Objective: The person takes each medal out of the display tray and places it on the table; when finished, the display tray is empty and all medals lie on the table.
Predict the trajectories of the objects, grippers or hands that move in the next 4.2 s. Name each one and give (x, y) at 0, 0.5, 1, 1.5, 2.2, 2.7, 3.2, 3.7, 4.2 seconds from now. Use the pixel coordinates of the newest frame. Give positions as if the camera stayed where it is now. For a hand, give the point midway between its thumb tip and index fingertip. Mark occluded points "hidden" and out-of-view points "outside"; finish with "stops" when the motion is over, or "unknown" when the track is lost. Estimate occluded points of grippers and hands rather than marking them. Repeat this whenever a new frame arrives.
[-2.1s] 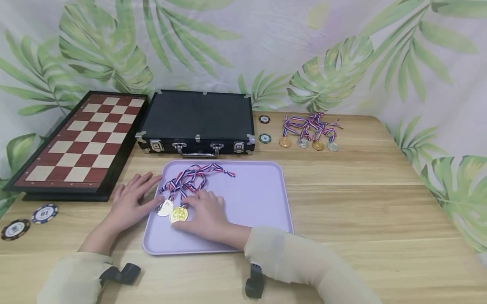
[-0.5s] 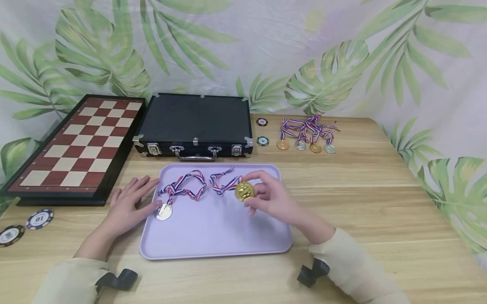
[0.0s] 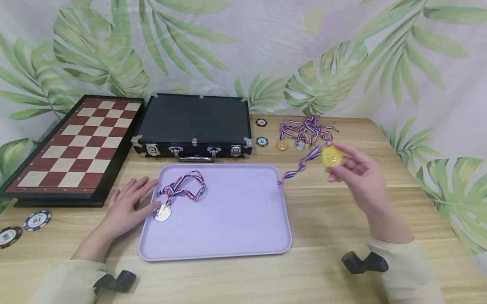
gold medal with striped ribbon: (332, 156) (401, 129) (387, 96) (349, 129) (343, 149) stops
right hand: (321, 157) (390, 129) (373, 96) (338, 129) (335, 148) (336, 149) (330, 142) (243, 150) (173, 205)

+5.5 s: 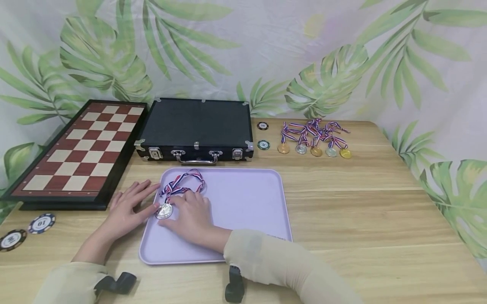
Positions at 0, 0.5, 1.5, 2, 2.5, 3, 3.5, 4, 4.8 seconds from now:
silver medal with striped ribbon: (164, 211) (166, 210) (179, 217) (204, 213) (305, 169) (438, 124) (433, 90) (370, 97) hidden
right hand: (157, 210) (155, 208) (169, 216) (195, 212) (294, 168) (425, 124) (415, 92) (359, 97) unknown

